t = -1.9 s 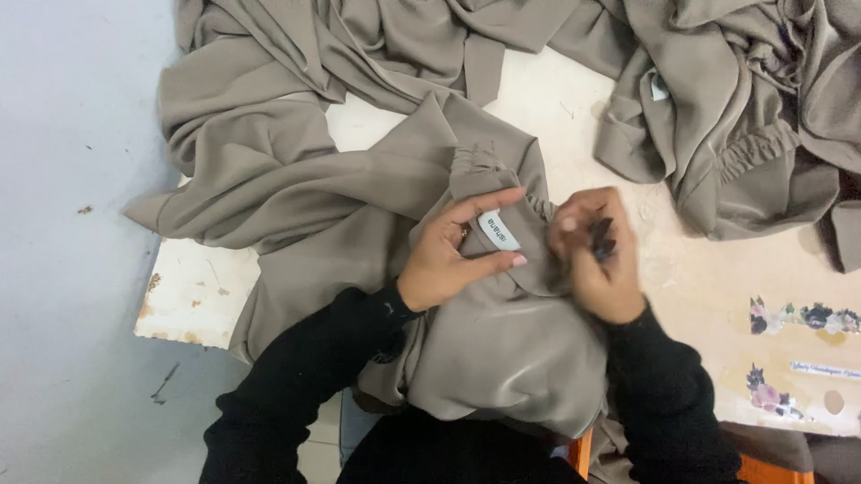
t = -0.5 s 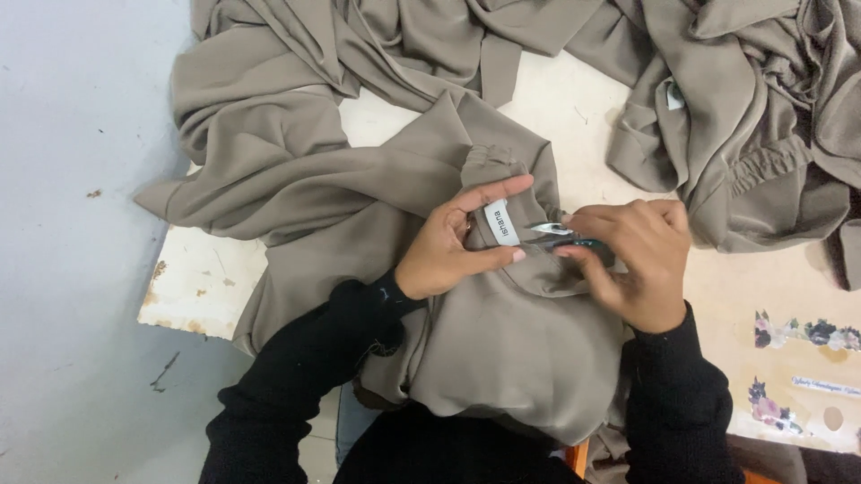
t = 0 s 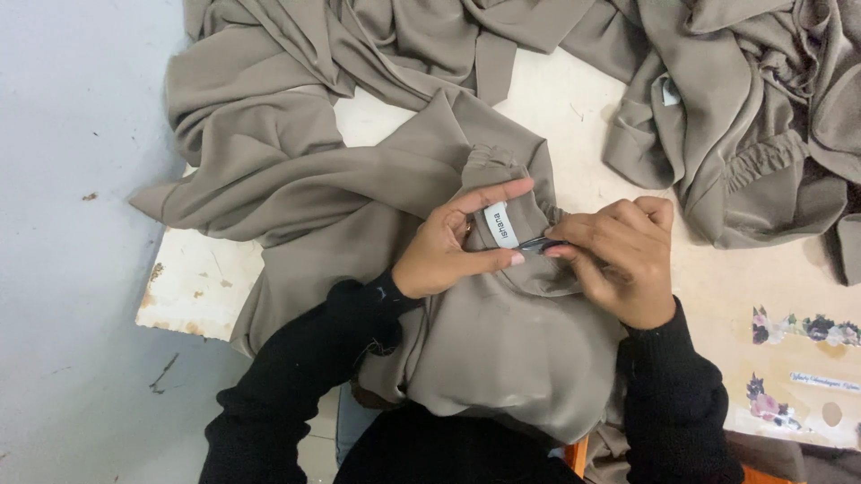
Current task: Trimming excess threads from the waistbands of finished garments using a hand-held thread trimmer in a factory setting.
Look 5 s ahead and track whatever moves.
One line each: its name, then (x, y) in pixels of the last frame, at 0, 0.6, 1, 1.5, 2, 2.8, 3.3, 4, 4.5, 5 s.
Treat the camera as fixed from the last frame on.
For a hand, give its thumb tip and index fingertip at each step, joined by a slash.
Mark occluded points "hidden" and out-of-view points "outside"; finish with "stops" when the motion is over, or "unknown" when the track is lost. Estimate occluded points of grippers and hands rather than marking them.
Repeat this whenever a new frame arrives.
teal-handled thread snips: (549, 243) (548, 271) (605, 244) (558, 263) (549, 222) (594, 249) (536, 263) (570, 241) (561, 234) (556, 241)
taupe elastic-waist trousers: (455, 304) (454, 308) (460, 305) (461, 306) (468, 290) (467, 294) (464, 303) (466, 301) stops
left hand: (522, 260)/(527, 180) (523, 259)/(524, 178) (528, 265)/(534, 186) (529, 259)/(525, 181) (517, 250)/(503, 166) (512, 238)/(487, 161) (514, 252)/(491, 155) (518, 262)/(487, 150) (508, 248)/(483, 154) (508, 244)/(483, 150)
right hand: (545, 241)/(549, 235) (539, 251)/(525, 237) (582, 206)/(580, 225) (556, 223)/(546, 234) (532, 226)/(551, 218) (541, 231)/(565, 214) (528, 236)/(527, 232) (538, 234)/(537, 239) (549, 241)/(564, 222) (538, 239)/(547, 228)

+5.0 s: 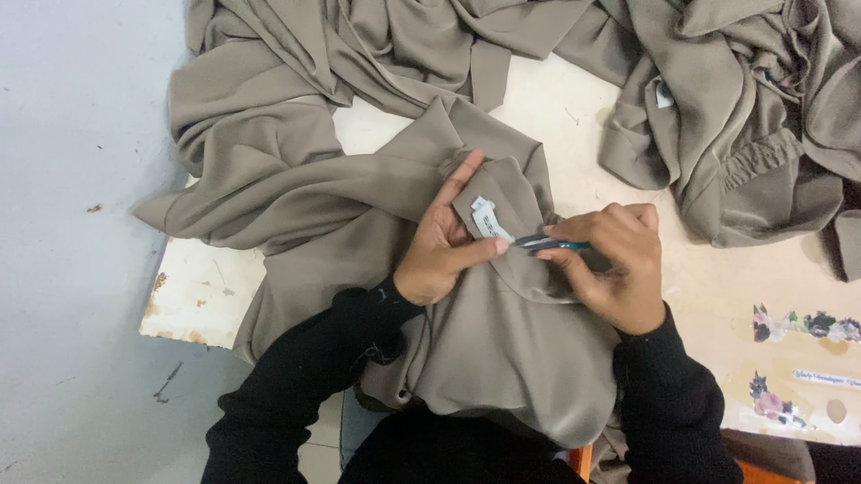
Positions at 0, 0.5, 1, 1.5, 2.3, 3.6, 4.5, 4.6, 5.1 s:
teal-handled thread snips: (552, 243) (574, 240) (580, 251) (559, 272) (553, 239) (612, 251) (688, 210) (670, 207) (686, 205)
taupe elastic-waist trousers: (464, 298) (473, 293) (475, 289) (466, 308) (466, 305) (462, 310) (464, 273) stops
left hand: (504, 247)/(478, 156) (515, 239)/(464, 145) (511, 234)/(454, 136) (511, 279)/(522, 218) (494, 241)/(531, 198) (499, 246)/(531, 193) (446, 209)/(429, 232) (453, 217)/(464, 219) (470, 219)/(483, 202)
right hand: (534, 242)/(542, 231) (531, 232)/(531, 240) (526, 252)/(557, 183) (517, 262)/(513, 254) (526, 235)/(551, 231) (538, 260)/(536, 226) (623, 200)/(623, 182) (618, 203)/(621, 186) (621, 218)/(628, 202)

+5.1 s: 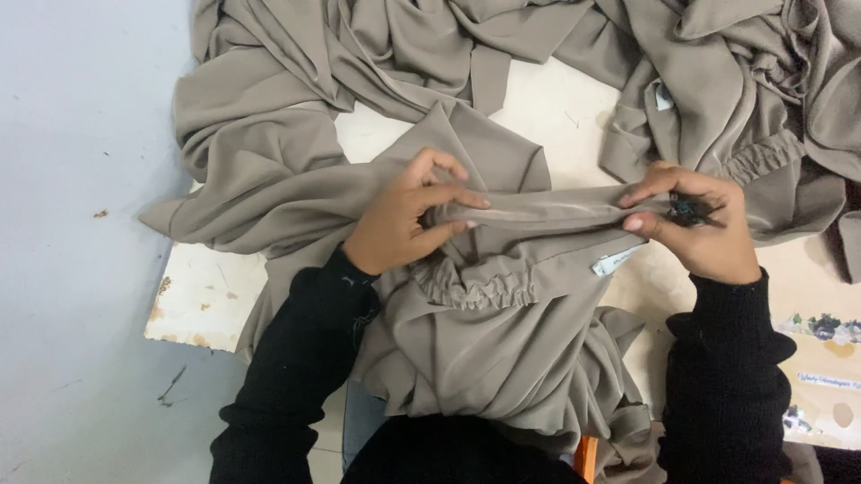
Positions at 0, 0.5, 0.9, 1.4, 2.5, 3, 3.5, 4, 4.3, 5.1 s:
teal-handled thread snips: (686, 208) (582, 231) (586, 229) (619, 198) (583, 233) (560, 243) (556, 249) (552, 254) (603, 221) (551, 245)
taupe elastic-waist trousers: (464, 272) (477, 285) (478, 290) (478, 301) (465, 290) (466, 295) (467, 299) (475, 303) stops
left hand: (470, 223)/(483, 205) (515, 252)/(478, 230) (516, 252)/(481, 230) (526, 283)/(496, 249) (493, 245)/(519, 212) (502, 256)/(530, 209) (507, 259)/(537, 213) (501, 248)/(506, 167) (521, 265)/(488, 226) (503, 245)/(528, 203)
right hand: (621, 221)/(628, 205) (559, 242)/(546, 214) (534, 237)/(536, 229) (566, 189)/(566, 193) (539, 236)/(567, 232) (525, 237)/(547, 254) (520, 242)/(539, 261) (506, 255)/(499, 241) (550, 223)/(552, 214) (517, 231)/(545, 251)

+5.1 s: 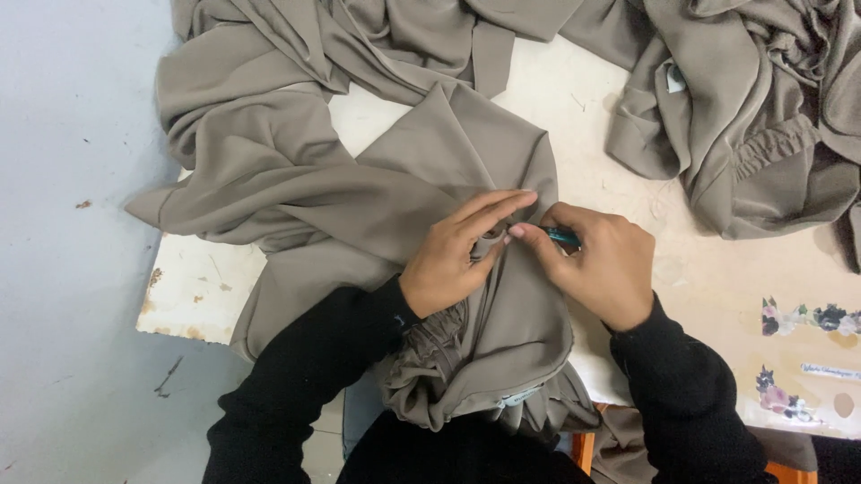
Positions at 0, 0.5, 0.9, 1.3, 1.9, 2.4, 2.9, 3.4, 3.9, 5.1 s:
teal-handled thread snips: (556, 237) (579, 229) (591, 236) (573, 226) (571, 240) (610, 210) (750, 145) (581, 241) (549, 243) (555, 243)
taupe elastic-waist trousers: (478, 298) (469, 296) (463, 276) (457, 263) (472, 302) (475, 314) (469, 310) (462, 299) (461, 302) (465, 306)
left hand: (505, 237)/(533, 194) (518, 278)/(501, 204) (499, 244)/(475, 216) (487, 212)/(487, 183) (530, 274)/(494, 195) (510, 274)/(551, 243) (493, 264)/(534, 204) (496, 246)/(505, 178) (510, 266)/(497, 214) (503, 256)/(525, 212)
right hand: (520, 222)/(549, 243) (586, 212)/(572, 209) (619, 174)/(629, 216) (574, 195)/(585, 208) (521, 237)/(523, 239) (574, 184)/(588, 197) (810, 109)/(775, 130) (537, 244)/(532, 238) (509, 250)/(506, 244) (523, 235)/(546, 244)

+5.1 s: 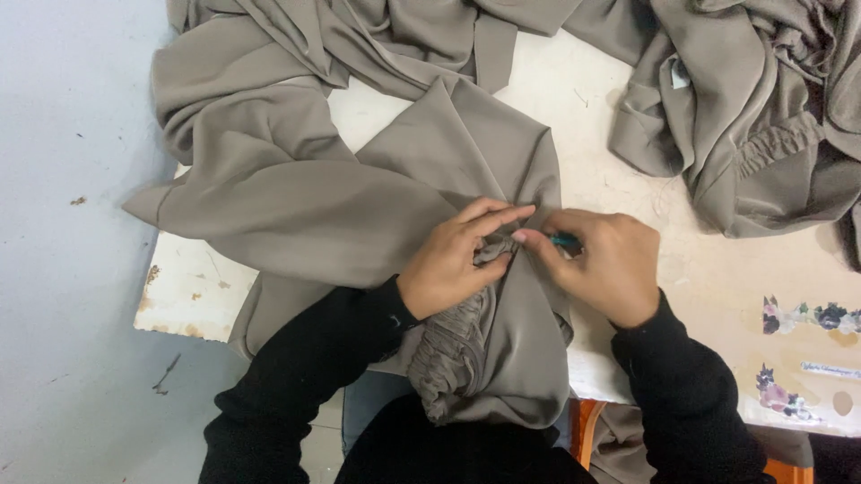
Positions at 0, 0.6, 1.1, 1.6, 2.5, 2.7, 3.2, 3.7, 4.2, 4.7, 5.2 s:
teal-handled thread snips: (560, 241) (574, 248) (622, 221) (647, 205) (664, 184) (617, 189) (569, 232) (556, 232) (552, 233) (530, 231) (542, 234)
taupe elastic-waist trousers: (468, 304) (465, 300) (460, 266) (475, 282) (481, 300) (480, 299) (473, 287) (473, 293) (473, 294) (474, 299) (474, 302)
left hand: (507, 254)/(529, 209) (505, 288)/(493, 260) (464, 214)/(468, 186) (491, 228)/(514, 224) (542, 274)/(516, 259) (540, 266)/(509, 252) (516, 231)/(485, 230) (522, 243)/(492, 240) (517, 242)/(489, 242) (516, 242)/(492, 244) (520, 252)/(497, 246)
right hand: (527, 233)/(550, 242) (591, 195)/(591, 220) (624, 212)/(603, 194) (606, 193)/(611, 188) (601, 166)/(611, 175) (609, 178)/(603, 174) (533, 225)/(566, 222) (522, 216)/(552, 225) (519, 222)/(542, 226) (511, 228)/(539, 226) (497, 250)/(526, 205)

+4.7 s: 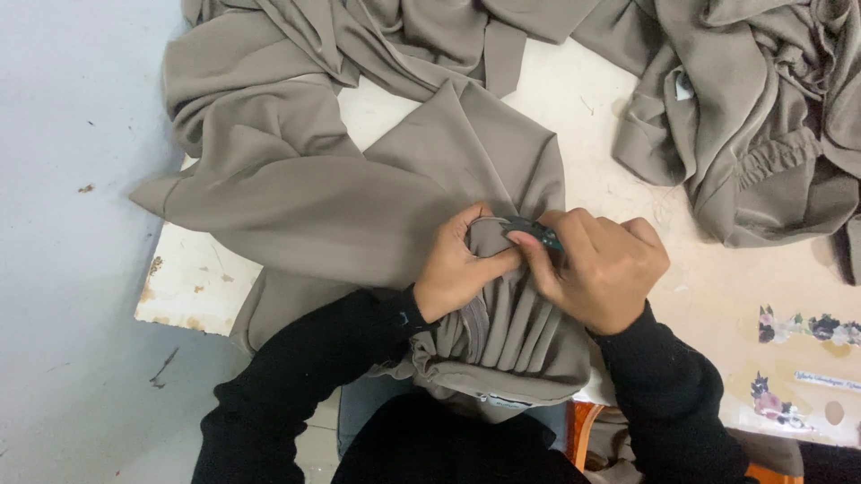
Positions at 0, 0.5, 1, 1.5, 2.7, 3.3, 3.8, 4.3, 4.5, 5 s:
teal-handled thread snips: (537, 233) (549, 236) (646, 202) (655, 207) (566, 227) (550, 233) (570, 228) (590, 226) (586, 240) (565, 265)
taupe elastic-waist trousers: (479, 298) (479, 301) (497, 274) (472, 278) (460, 271) (459, 269) (460, 267) (463, 279) (466, 292) (472, 296)
left hand: (522, 243)/(499, 244) (526, 253)/(504, 247) (539, 326)/(547, 264) (503, 259)/(458, 173) (478, 251)/(484, 191) (477, 248)/(482, 186) (471, 247)/(473, 185) (505, 258)/(508, 198) (516, 275)/(510, 232) (520, 253)/(501, 232)
right hand: (519, 229)/(545, 228) (504, 251)/(534, 207) (664, 173)/(642, 172) (654, 194)/(636, 183) (561, 227)/(570, 219) (553, 234)/(559, 221) (573, 220)/(577, 212) (557, 252)/(573, 203) (552, 237)/(550, 229) (516, 239)/(523, 227)

